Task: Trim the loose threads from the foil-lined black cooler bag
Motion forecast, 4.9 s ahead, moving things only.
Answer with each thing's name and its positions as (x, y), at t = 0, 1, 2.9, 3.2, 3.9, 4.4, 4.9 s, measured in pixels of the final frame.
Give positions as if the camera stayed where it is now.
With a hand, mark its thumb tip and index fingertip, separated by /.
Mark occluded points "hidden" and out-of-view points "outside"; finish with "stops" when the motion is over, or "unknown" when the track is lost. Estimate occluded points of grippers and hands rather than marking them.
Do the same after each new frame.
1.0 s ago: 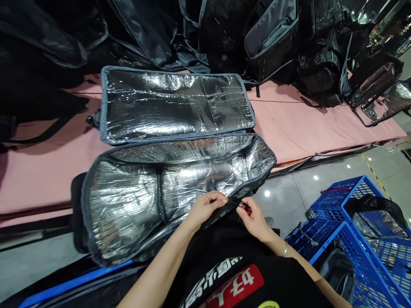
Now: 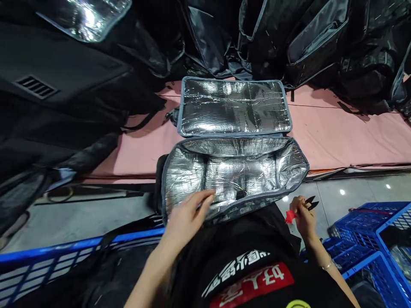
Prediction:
foil-lined black cooler bag: (232, 150) (228, 162) (223, 170) (224, 171) (225, 175) stops
black thread snips with red grip: (302, 209) (278, 208) (274, 181) (273, 190) (272, 192) (275, 194) (266, 197)
left hand: (215, 202)/(218, 198) (223, 180)/(224, 181) unknown
right hand: (299, 201)/(296, 212) (279, 210)/(274, 211) (265, 174)/(263, 179) (268, 195)/(271, 188) (270, 196)/(272, 189) (272, 197)/(272, 190) (263, 202)/(264, 194)

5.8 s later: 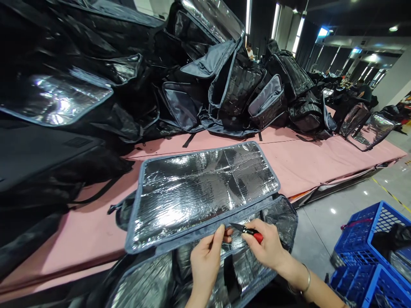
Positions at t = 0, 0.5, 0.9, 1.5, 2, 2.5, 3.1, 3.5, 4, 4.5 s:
black thread snips with red grip: (248, 231) (248, 213) (242, 202) (240, 205) (237, 205) (231, 207) (232, 207) (244, 204) (256, 198) (246, 203)
left hand: (224, 228)/(229, 235) (223, 226)/(227, 226) (222, 214)/(223, 210) (219, 206)/(220, 212) stops
right hand: (247, 235)/(245, 230) (256, 210)/(243, 209) (241, 205)/(242, 206) (246, 205)/(241, 204) (244, 204)/(243, 201) (237, 208)/(236, 201) (237, 205)/(237, 202) (251, 201)/(248, 199) (249, 203)/(247, 204) (249, 206)/(246, 202)

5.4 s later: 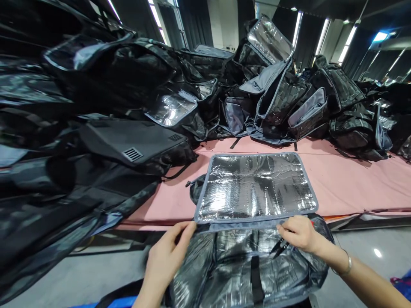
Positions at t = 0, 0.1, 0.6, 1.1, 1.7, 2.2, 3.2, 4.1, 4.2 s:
black thread snips with red grip: (281, 245) (281, 248) (268, 225) (271, 215) (263, 212) (262, 204) (250, 213) (254, 211) (265, 202)
left hand: (196, 226)/(194, 229) (205, 224)/(198, 228) (215, 230)/(206, 225) (212, 232)/(204, 229) (202, 227)/(197, 226) (221, 217)/(224, 215) (227, 214)/(225, 220) (227, 216)/(225, 220) (226, 217)/(224, 221)
right hand: (281, 228)/(282, 234) (281, 230)/(283, 237) (276, 228)/(262, 223) (277, 213)/(266, 208) (274, 210)/(262, 210) (264, 207)/(262, 212) (250, 214)/(251, 211) (257, 211)/(257, 209) (263, 209)/(264, 201)

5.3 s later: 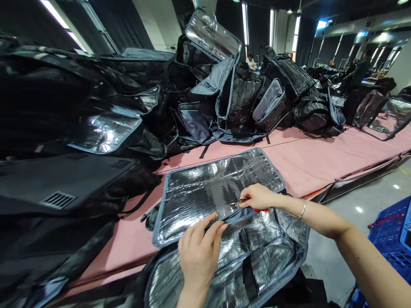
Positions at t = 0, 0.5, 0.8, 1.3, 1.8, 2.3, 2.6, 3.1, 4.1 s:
black thread snips with red grip: (244, 201) (240, 203) (241, 208) (242, 209) (247, 197) (249, 196) (248, 203) (260, 203) (242, 206)
left hand: (222, 225)/(222, 223) (229, 223)/(228, 223) (229, 222)/(229, 222) (229, 222)/(229, 221) (229, 218)/(229, 216) (227, 209)/(229, 215) (226, 209)/(228, 216) (226, 210)/(228, 216) (229, 212)/(229, 218)
right hand: (239, 208)/(242, 206) (241, 208)/(241, 204) (247, 206)/(245, 204) (246, 208)/(243, 207) (253, 198)/(247, 199) (246, 203)/(245, 195) (251, 203)/(247, 201) (250, 206)/(249, 208) (243, 208)/(244, 203)

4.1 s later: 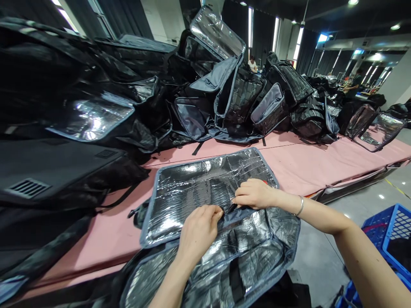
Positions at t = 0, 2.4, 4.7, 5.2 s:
foil-lined black cooler bag: (215, 224) (222, 206) hidden hidden
black thread snips with red grip: (234, 206) (241, 192) hidden hidden
left hand: (220, 211)/(219, 218) (221, 205)/(222, 200) unknown
right hand: (235, 208)/(236, 204) (194, 213)/(182, 216) unknown

